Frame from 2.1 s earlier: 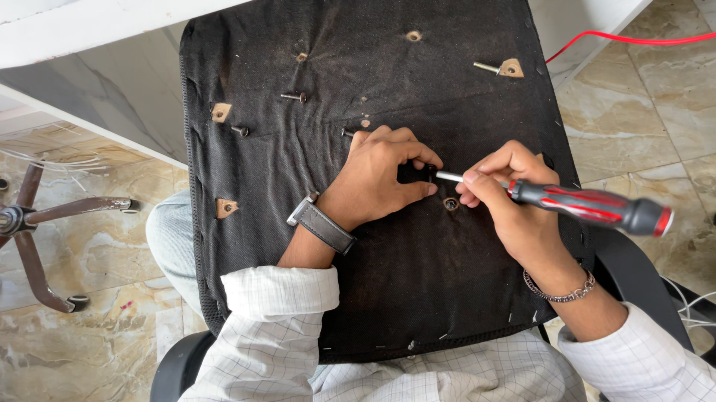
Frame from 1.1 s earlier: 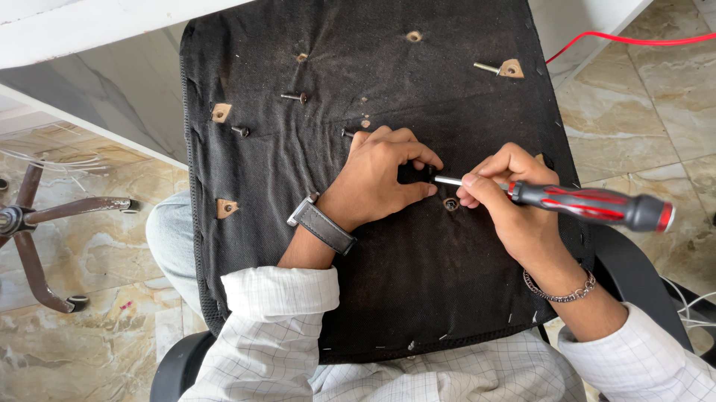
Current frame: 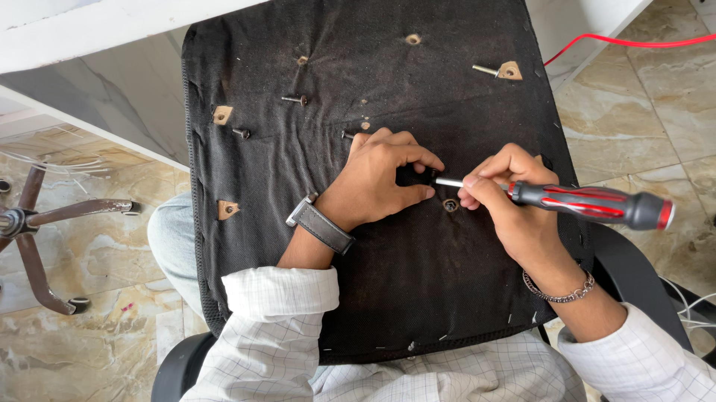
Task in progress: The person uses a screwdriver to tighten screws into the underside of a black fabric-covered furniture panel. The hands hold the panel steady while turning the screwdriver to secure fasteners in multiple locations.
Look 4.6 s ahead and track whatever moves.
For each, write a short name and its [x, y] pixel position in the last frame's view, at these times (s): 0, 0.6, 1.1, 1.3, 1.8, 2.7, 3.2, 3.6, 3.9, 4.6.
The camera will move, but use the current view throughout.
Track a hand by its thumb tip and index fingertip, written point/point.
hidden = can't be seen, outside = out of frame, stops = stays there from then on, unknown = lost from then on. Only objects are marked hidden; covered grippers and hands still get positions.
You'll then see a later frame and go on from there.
left hand: [430, 197]/[441, 172] [426, 192]/[437, 168] [418, 192]/[440, 170] [422, 192]/[439, 169] [424, 194]/[438, 172] [426, 180]/[426, 160] [429, 185]/[431, 178] [424, 178]/[431, 163] [435, 190]/[437, 163] [436, 195]/[424, 167]
right hand: [470, 176]/[478, 185] [469, 175]/[482, 186] [474, 173]/[482, 180] [474, 174]/[480, 183] [471, 175]/[481, 184] [476, 168]/[485, 171] [478, 168]/[486, 172] [478, 167]/[489, 170] [469, 175]/[480, 178] [465, 178]/[477, 179]

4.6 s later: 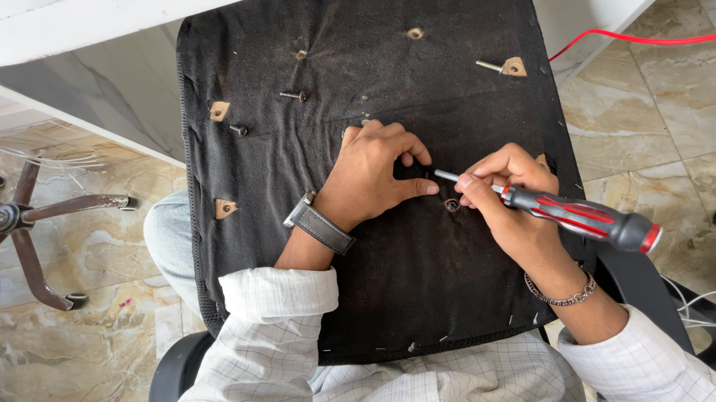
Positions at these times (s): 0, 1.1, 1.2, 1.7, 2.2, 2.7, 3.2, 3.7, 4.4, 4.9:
red and grey screwdriver: [545, 205] [549, 203] [549, 206] [551, 202] [553, 198] [545, 202] [545, 204] [583, 198] [578, 200] [585, 202]
small black screw: [426, 173] [426, 176] [427, 176] [426, 176] [428, 175] [462, 166] [462, 166] [462, 166] [462, 166] [456, 167]
left hand: [436, 194]/[424, 165] [437, 195]/[426, 167] [437, 196]/[426, 167] [436, 196]/[426, 168] [436, 196]/[425, 167] [436, 184]/[428, 167] [444, 198]/[442, 182] [469, 215]/[450, 177] [415, 151]/[410, 148] [471, 192]/[473, 180]
right hand: [465, 177]/[478, 178] [468, 175]/[478, 179] [466, 177]/[477, 181] [465, 178]/[476, 183] [467, 175]/[478, 183] [463, 182]/[475, 185] [464, 180]/[474, 182] [508, 157]/[520, 161] [507, 153]/[519, 157] [514, 154]/[527, 158]

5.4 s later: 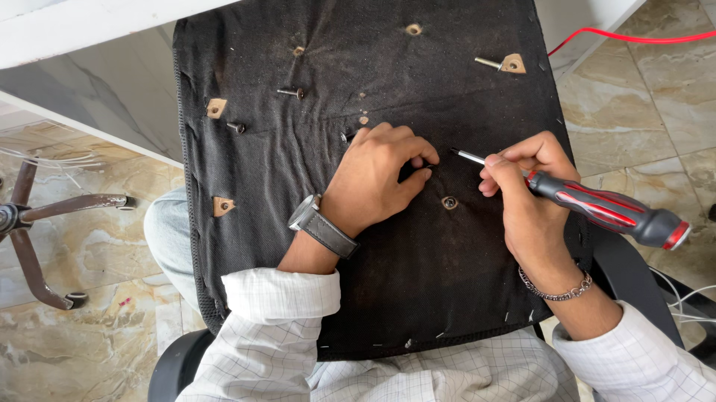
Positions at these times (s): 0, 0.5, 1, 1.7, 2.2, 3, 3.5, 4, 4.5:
red and grey screwdriver: [571, 194] [561, 193] [561, 196] [555, 196] [554, 195] stops
small black screw: [446, 162] [440, 163] [436, 169] [431, 165] [430, 170] [431, 175] [432, 174] stops
left hand: [427, 174]/[432, 165] [449, 181]/[443, 150] [451, 184]/[449, 159] [439, 180]/[433, 156] [432, 183]/[437, 164] stops
right hand: [493, 156]/[505, 160] [482, 162]/[490, 167] [482, 163]/[491, 168] [475, 169]/[485, 172] [470, 170]/[480, 177] [477, 171]/[484, 177] [479, 168]/[486, 174] stops

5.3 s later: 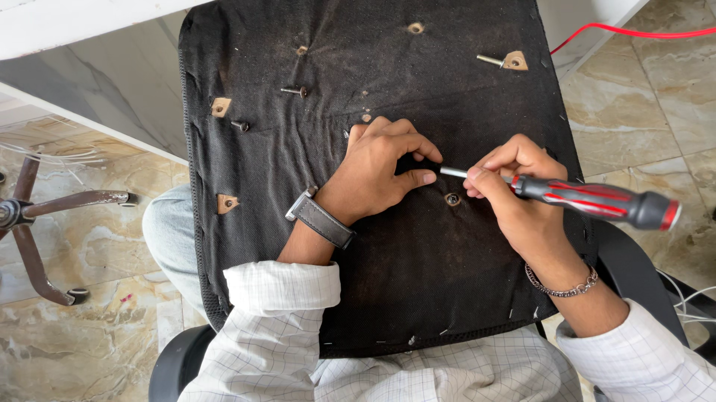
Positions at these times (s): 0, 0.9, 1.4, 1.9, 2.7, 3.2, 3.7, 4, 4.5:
left hand: [434, 181]/[438, 162] [435, 181]/[439, 162] [427, 178]/[445, 164] [440, 184]/[436, 161] [455, 195]/[454, 171] [451, 182]/[441, 164] [446, 174]/[442, 167] [434, 176]/[441, 164] [432, 172]/[441, 161]
right hand: [474, 168]/[486, 172] [476, 166]/[486, 171] [472, 168]/[482, 175] [470, 167]/[482, 172] [466, 169]/[475, 174] [493, 157]/[498, 165] [478, 167]/[485, 172] [478, 165]/[486, 170] [471, 167]/[478, 174]

